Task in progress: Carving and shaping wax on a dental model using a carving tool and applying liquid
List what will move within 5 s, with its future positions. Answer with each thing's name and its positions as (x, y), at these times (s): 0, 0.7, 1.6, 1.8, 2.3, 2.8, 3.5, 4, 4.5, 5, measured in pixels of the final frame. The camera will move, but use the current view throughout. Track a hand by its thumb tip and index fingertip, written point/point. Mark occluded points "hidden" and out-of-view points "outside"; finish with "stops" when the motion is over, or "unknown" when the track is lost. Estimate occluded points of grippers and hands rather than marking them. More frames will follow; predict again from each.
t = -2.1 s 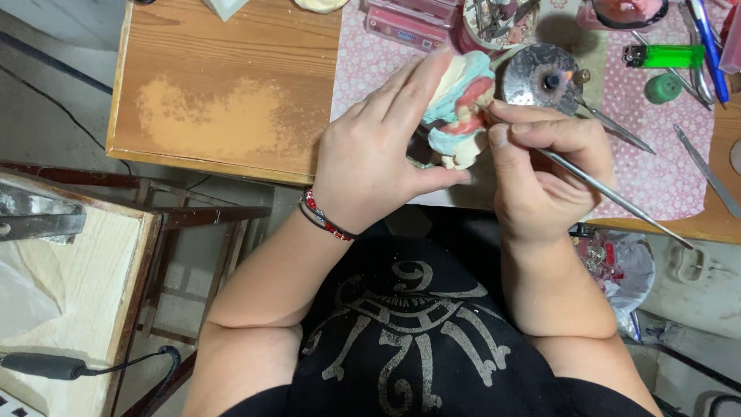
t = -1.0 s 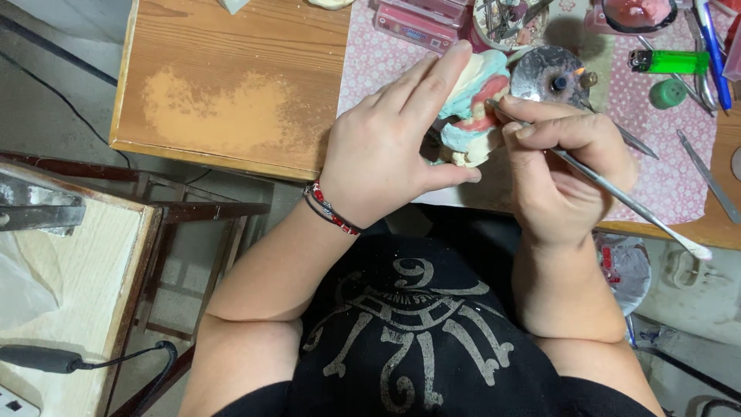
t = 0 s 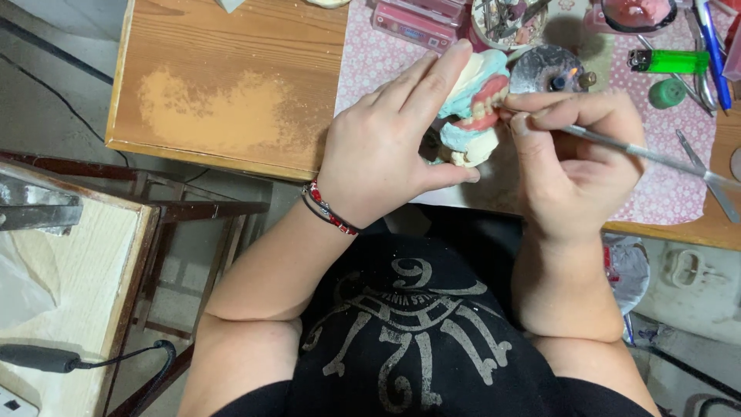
long metal wax carving tool: (625, 147) (594, 196) (613, 184) (605, 188) (640, 125) (630, 138) (616, 162) (600, 166) (611, 155) (608, 181)
right hand: (525, 111)/(548, 121) (500, 122)/(514, 138) (511, 125)/(524, 135) (510, 126)/(515, 139) (538, 107)/(570, 114) (507, 119)/(536, 122) (518, 126)/(549, 134) (509, 128)/(539, 139) (527, 128)/(562, 130) (507, 132)/(535, 147)

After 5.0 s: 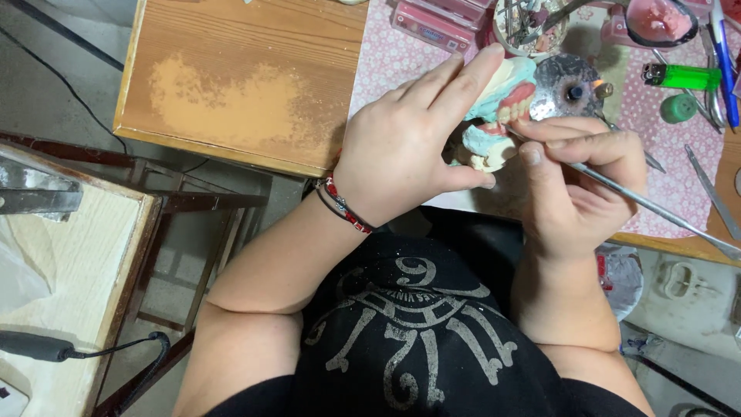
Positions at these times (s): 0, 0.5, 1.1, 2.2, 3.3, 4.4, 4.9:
dental model with wax dentures: (499, 112) (497, 113) (500, 112) (499, 113) (498, 113) (531, 102) (424, 41)
long metal wax carving tool: (631, 195) (633, 185) (629, 187) (625, 192) (628, 168) (656, 174) (575, 182)
left hand: (487, 192)/(493, 57) (488, 192)/(495, 57) (488, 192)/(494, 56) (487, 189)/(494, 55) (487, 188)/(493, 57) (525, 131)/(546, 69) (442, 105)/outside
right hand: (531, 140)/(558, 156) (546, 136)/(572, 149) (535, 138)/(562, 152) (531, 140)/(555, 155) (554, 148)/(582, 149) (549, 158)/(581, 165) (506, 162)/(526, 165)

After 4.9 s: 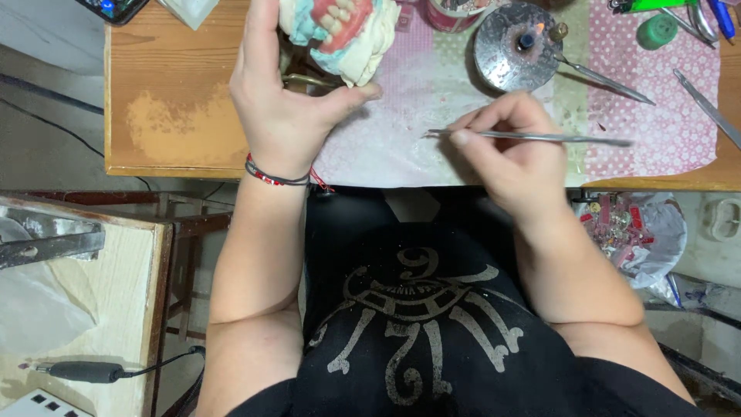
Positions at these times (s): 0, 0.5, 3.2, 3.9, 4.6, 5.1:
dental model with wax dentures: (343, 29) (354, 39) (401, 67) stops
long metal wax carving tool: (530, 137) (550, 126) hidden (600, 129) (583, 137) (580, 140)
left hand: (382, 87)/outside (391, 99)/outside (418, 138)/(370, 17) stops
right hand: (457, 131)/(479, 130) (476, 118)/(496, 124) outside (521, 120)/(554, 126) (508, 129)/(534, 136) (504, 133)/(530, 140)

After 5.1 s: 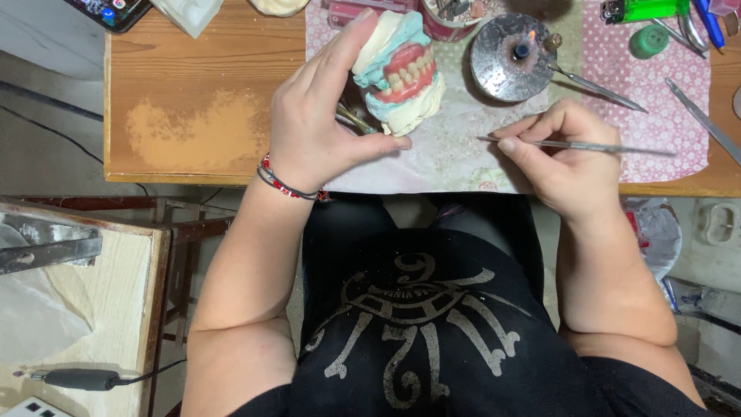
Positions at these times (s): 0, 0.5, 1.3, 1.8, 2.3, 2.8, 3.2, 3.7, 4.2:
dental model with wax dentures: (399, 73) (400, 72) (401, 74) (400, 85) (367, 95) (348, 112) (337, 107) (339, 105) (342, 102)
long metal wax carving tool: (578, 146) (593, 140) (694, 85) (633, 107) (569, 129) (502, 152) (474, 173) (450, 161) (451, 139)
left hand: (417, 144)/(367, 25) (416, 144)/(369, 25) (415, 140)/(369, 24) (405, 129)/(367, 37) (370, 145)/(329, 43) (350, 163)/(311, 66) (354, 157)/(301, 60) (350, 152)/(302, 56) (348, 158)/(305, 55)
right hand: (503, 139)/(529, 146) (514, 140)/(542, 143) (624, 75)/(665, 77) unknown

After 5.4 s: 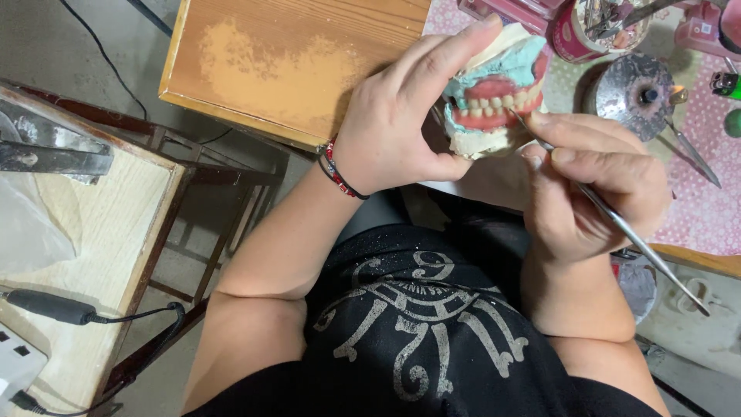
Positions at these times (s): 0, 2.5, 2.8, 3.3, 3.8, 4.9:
dental model with wax dentures: (496, 93) (661, 110) (634, 115) (678, 143) (693, 156) (687, 168)
long metal wax carving tool: (611, 214) hidden outside outside stops
plastic nozzle bottle of pink liquid: hidden outside outside outside (722, 205) (724, 218)
left hand: (459, 156)/(485, 33) (622, 184)/(661, 30) (583, 175)/(644, 53) (605, 190)/(713, 81) (622, 187)/(727, 98) (617, 190)/(734, 91)
right hand: (533, 147)/(568, 160) outside outside outside (670, 230)/outside (670, 235)/(740, 193)

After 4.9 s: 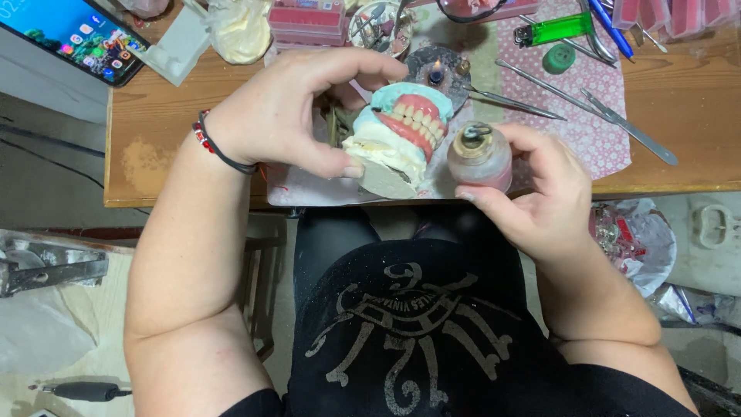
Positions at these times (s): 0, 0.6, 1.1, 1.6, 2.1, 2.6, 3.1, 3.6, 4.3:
dental model with wax dentures: (399, 137) (393, 139) (376, 141) (370, 139) (357, 157) (360, 137) (360, 152) (361, 149) (364, 124)
plastic nozzle bottle of pink liquid: (480, 160) (478, 154) (468, 153) (467, 152) (463, 158) (717, 94) (532, 132) (441, 161) (457, 158)
left hand: (356, 171)/(397, 74) (354, 171)/(393, 79) (334, 171)/(378, 83) (322, 170)/(371, 80) (306, 169)/(369, 95) (318, 176)/(357, 80) (314, 176)/(369, 101) (312, 176)/(376, 99) (356, 186)/(337, 72)
right hand: (459, 187)/(491, 135) (455, 184)/(490, 127) (447, 183)/(483, 127) (444, 184)/(487, 127) (433, 197)/(484, 129) (693, 96)/(738, 73) (504, 160)/(544, 108) (425, 198)/(451, 123) (436, 198)/(471, 129)

